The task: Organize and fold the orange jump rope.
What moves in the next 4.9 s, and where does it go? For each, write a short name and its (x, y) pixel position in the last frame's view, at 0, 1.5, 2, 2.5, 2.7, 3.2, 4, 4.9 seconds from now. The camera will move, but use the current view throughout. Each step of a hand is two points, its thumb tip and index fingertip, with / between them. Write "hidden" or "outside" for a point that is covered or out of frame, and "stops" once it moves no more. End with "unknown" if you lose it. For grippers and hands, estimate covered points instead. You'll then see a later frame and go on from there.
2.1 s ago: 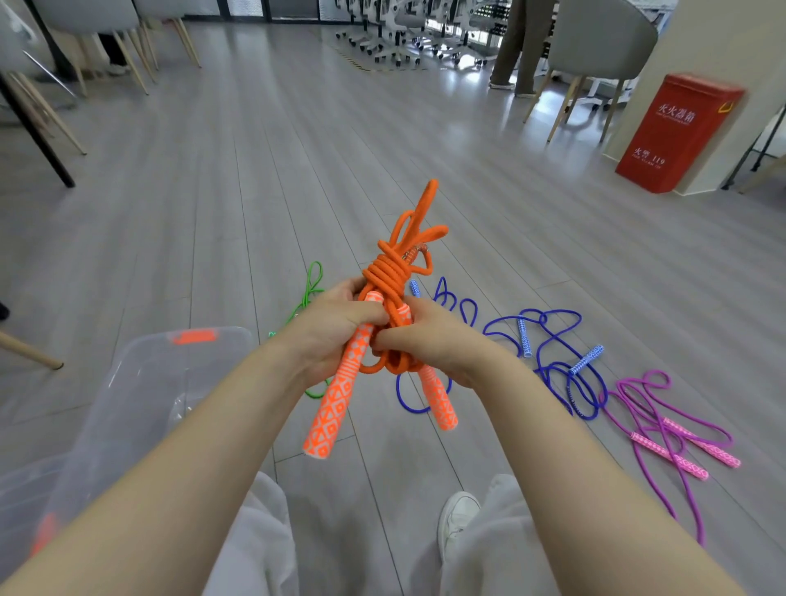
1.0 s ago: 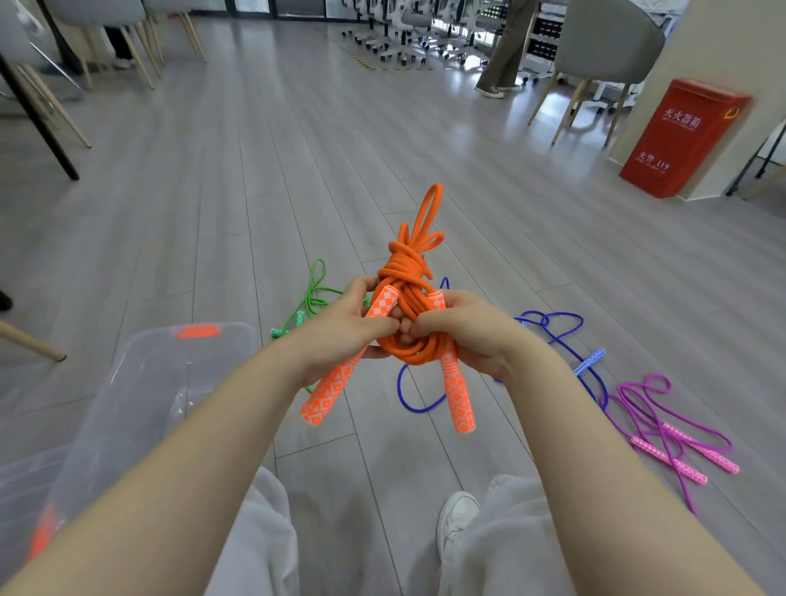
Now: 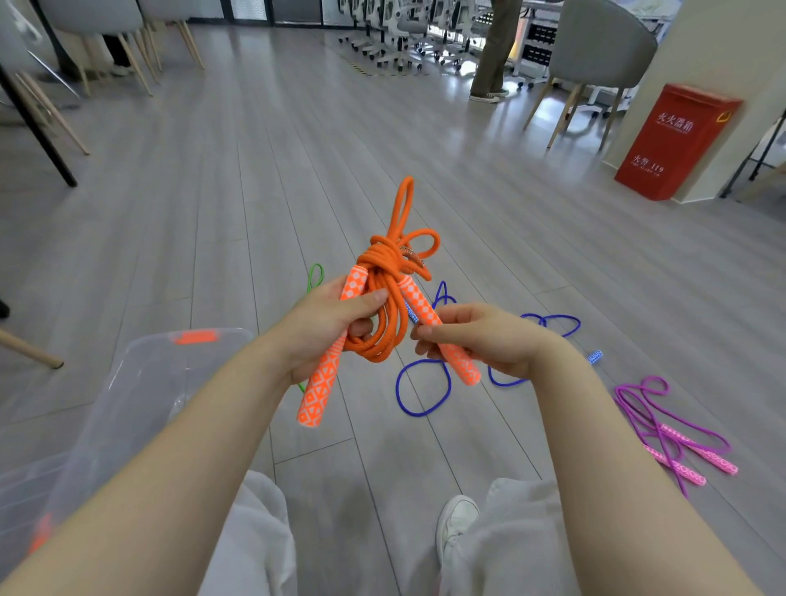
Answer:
orange jump rope: (383, 268) (351, 245) (345, 245) (365, 244) (361, 248) (345, 250) (359, 262) (367, 279)
left hand: (386, 293)/(384, 294) (372, 288)/(360, 273) (366, 289)/(352, 265) (386, 289)/(375, 266) (382, 281)/(377, 274) (368, 278)/(371, 281) (368, 282)/(383, 292) (387, 309)/(391, 310)
right hand: (415, 336)/(412, 340) (385, 312)/(390, 300) (369, 309)/(364, 298) (387, 316)/(393, 291) (388, 318)/(394, 293) (375, 307)/(373, 337) (366, 320)/(368, 351) (384, 349)/(401, 348)

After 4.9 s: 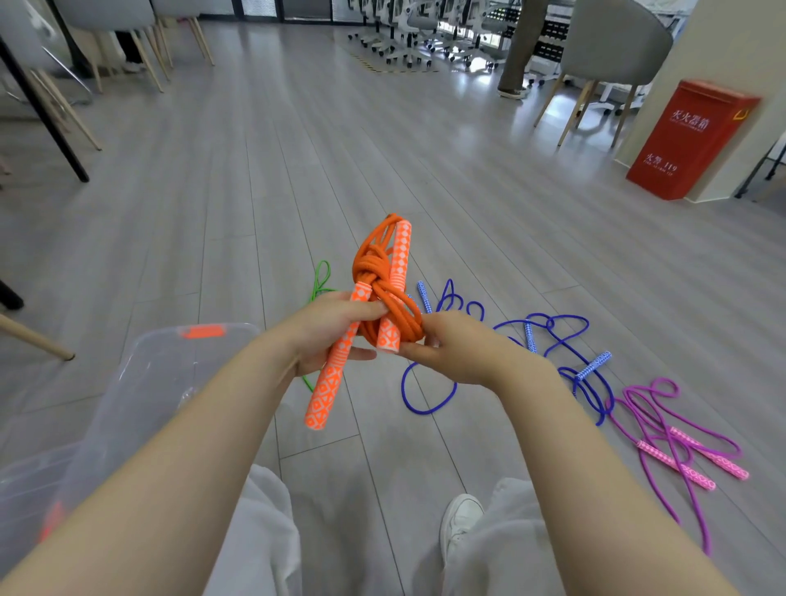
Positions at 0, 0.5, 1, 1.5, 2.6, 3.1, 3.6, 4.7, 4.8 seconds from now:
orange jump rope: (375, 275) (382, 287) (383, 273) (361, 250) (292, 284) (290, 282) (314, 281) (312, 278) (316, 285)
left hand: (395, 306)/(399, 307) (395, 327)/(395, 323) (395, 315)/(395, 310) (386, 287)/(389, 273) (276, 237)/(276, 260) (257, 238)/(269, 261) (302, 234)/(299, 247) (282, 209)/(306, 240) (295, 218)/(311, 246)
right hand: (390, 346)/(408, 345) (398, 355)/(404, 260) (391, 328)/(400, 261) (385, 309)/(411, 312) (398, 314)/(442, 349) (417, 309)/(466, 342) (426, 313)/(446, 338) (401, 330)/(428, 354) (397, 329)/(410, 331)

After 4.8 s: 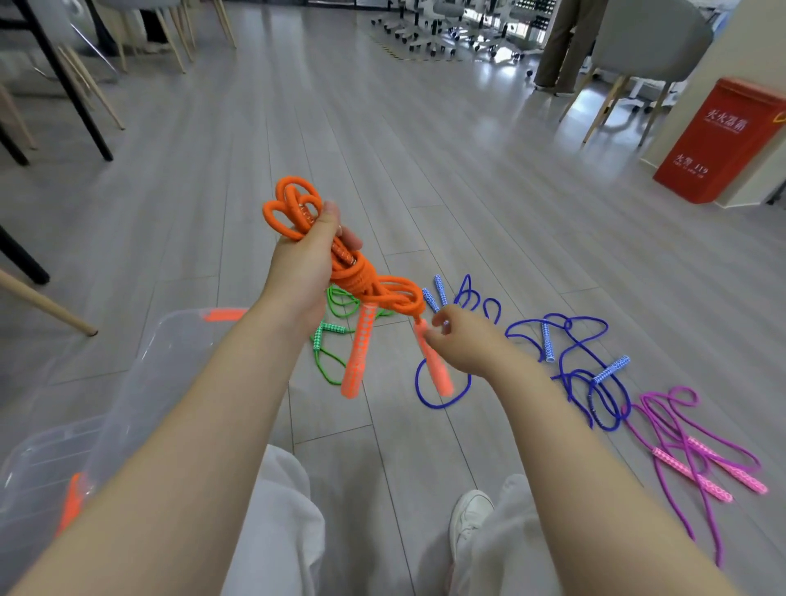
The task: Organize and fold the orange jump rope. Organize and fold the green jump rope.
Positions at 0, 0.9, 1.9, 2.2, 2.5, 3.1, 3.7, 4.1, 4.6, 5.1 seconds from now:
orange jump rope: (355, 275) (424, 287) (305, 344) (285, 358) (292, 363) (294, 354) stops
green jump rope: (338, 312) (338, 312) (338, 312) (338, 312) (338, 312) (331, 281) (341, 272) (400, 325) (435, 299) (390, 300)
left hand: (334, 206)/(350, 236) (415, 278)/(427, 328) (309, 362)/(309, 377) (290, 386)/(274, 389) (301, 393)/(275, 383) (312, 391)/(303, 367) (338, 334)/(345, 312) (400, 289)/(399, 252) (425, 263)/(446, 264) (288, 224)/(299, 216)
right hand: (426, 323)/(437, 326) (418, 266)/(412, 278) (351, 366)/(352, 364) (345, 370)/(344, 365) (339, 390)/(337, 377) (353, 378)/(360, 385) (380, 303)/(377, 317) (428, 254)/(413, 267) (500, 226)/(481, 237) (545, 247)/(539, 259)

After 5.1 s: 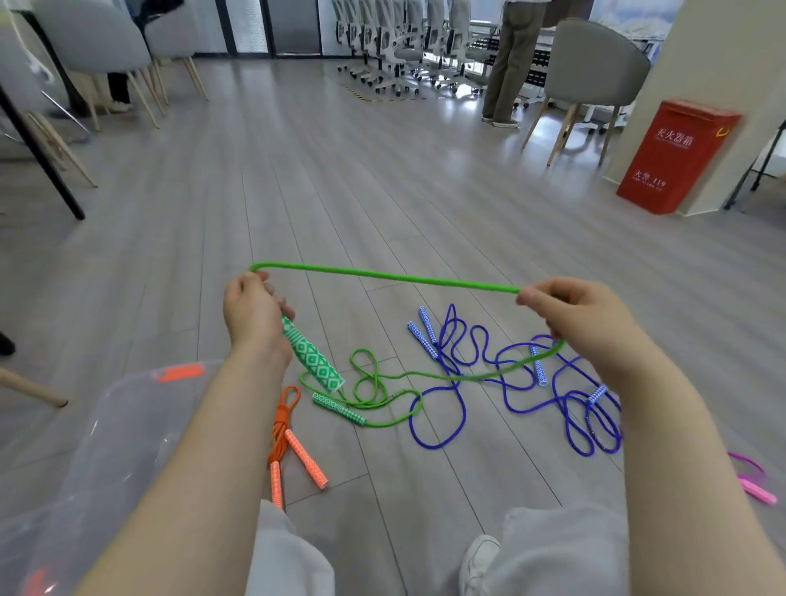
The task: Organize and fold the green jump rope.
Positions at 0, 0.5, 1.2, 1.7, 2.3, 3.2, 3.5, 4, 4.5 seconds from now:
green jump rope: (368, 356) (394, 357) (360, 322) (347, 329) (416, 353) (366, 315) (371, 316) (335, 303) (361, 320)
left hand: (258, 283)/(269, 274) (395, 305)/(412, 313) (352, 272)/(363, 281) (328, 274)/(346, 273) (420, 328)/(445, 330) (345, 267)/(358, 281) (359, 268)/(371, 280) (317, 252)/(327, 264) (364, 284)/(374, 297)
right hand: (520, 287)/(515, 299) (417, 307)/(402, 311) (423, 312)/(428, 323) (460, 292)/(457, 303) (431, 303)/(431, 320) (383, 387)/(405, 396) (421, 399)/(425, 385) (467, 332)/(466, 350) (434, 297)/(418, 310)

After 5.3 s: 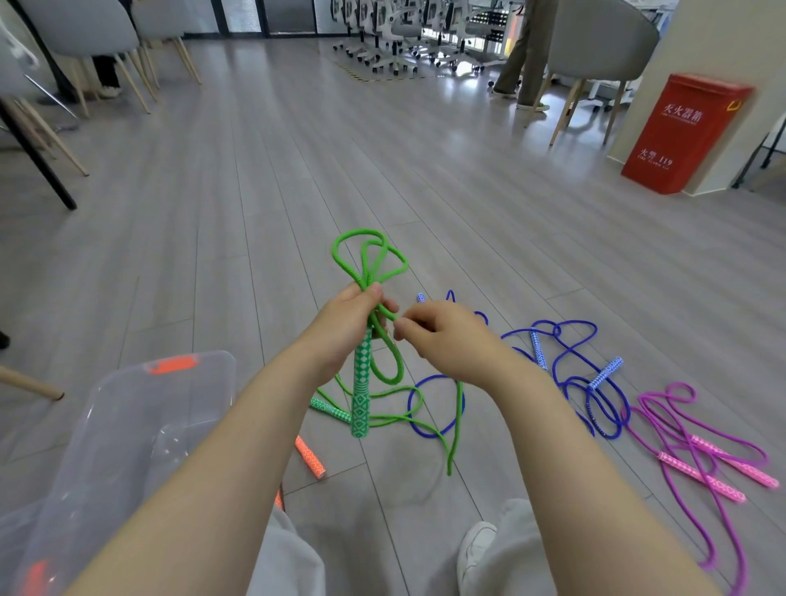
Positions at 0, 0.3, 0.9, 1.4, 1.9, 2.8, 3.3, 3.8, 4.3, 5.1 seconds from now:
green jump rope: (373, 317) (276, 292) (388, 317) (387, 326) (312, 301) (364, 310) (307, 292) (389, 309) (375, 284) (380, 296)
left hand: (377, 285)/(386, 302) (259, 264)/(265, 266) (392, 298)/(402, 312) (400, 315)/(405, 330) (305, 274)/(312, 276) (363, 272)/(375, 295) (297, 256)/(309, 271) (401, 292)/(410, 302) (378, 294)/(374, 293) (382, 268)/(393, 290)
right hand: (399, 318)/(398, 340) (466, 299)/(475, 321) (407, 301)/(409, 320) (411, 300)/(422, 318) (462, 271)/(452, 288) (389, 317)/(392, 312) (463, 289)/(460, 296) (403, 309)/(407, 327) (437, 272)/(453, 297) (393, 300)/(399, 305)

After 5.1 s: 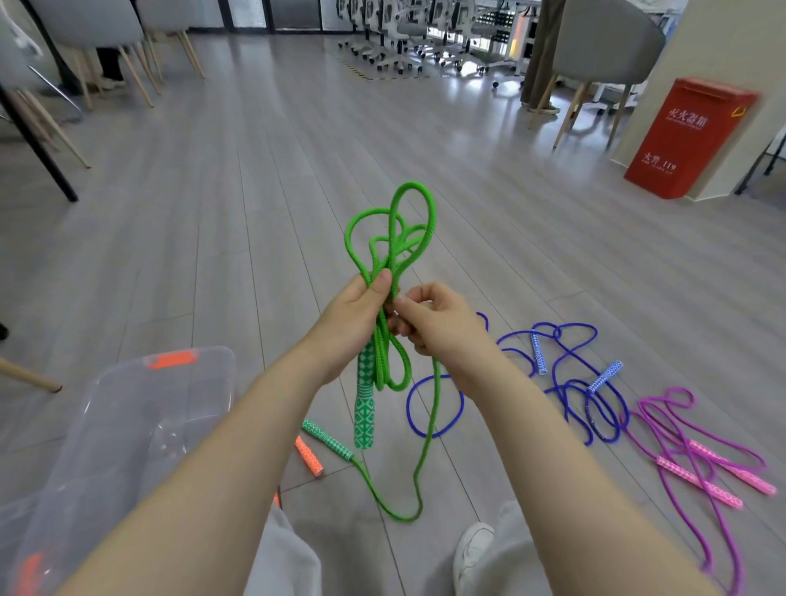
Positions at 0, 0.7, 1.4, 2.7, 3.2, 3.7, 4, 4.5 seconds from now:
green jump rope: (383, 295) (318, 282) (375, 297) (367, 297) (394, 300) (386, 297) (338, 281) (321, 277)
left hand: (386, 267)/(396, 289) (303, 250)/(317, 261) (389, 276)/(399, 283) (363, 272)/(377, 281) (401, 278)/(415, 283) (393, 276)/(407, 293) (342, 257)/(349, 271) (319, 250)/(322, 258)
right hand: (396, 299)/(402, 304) (426, 294)/(429, 302) (435, 302)/(422, 301) (426, 280)/(420, 275) (420, 294)/(415, 275) (403, 296)/(420, 296) (422, 320)/(414, 340) (457, 308)/(448, 328)

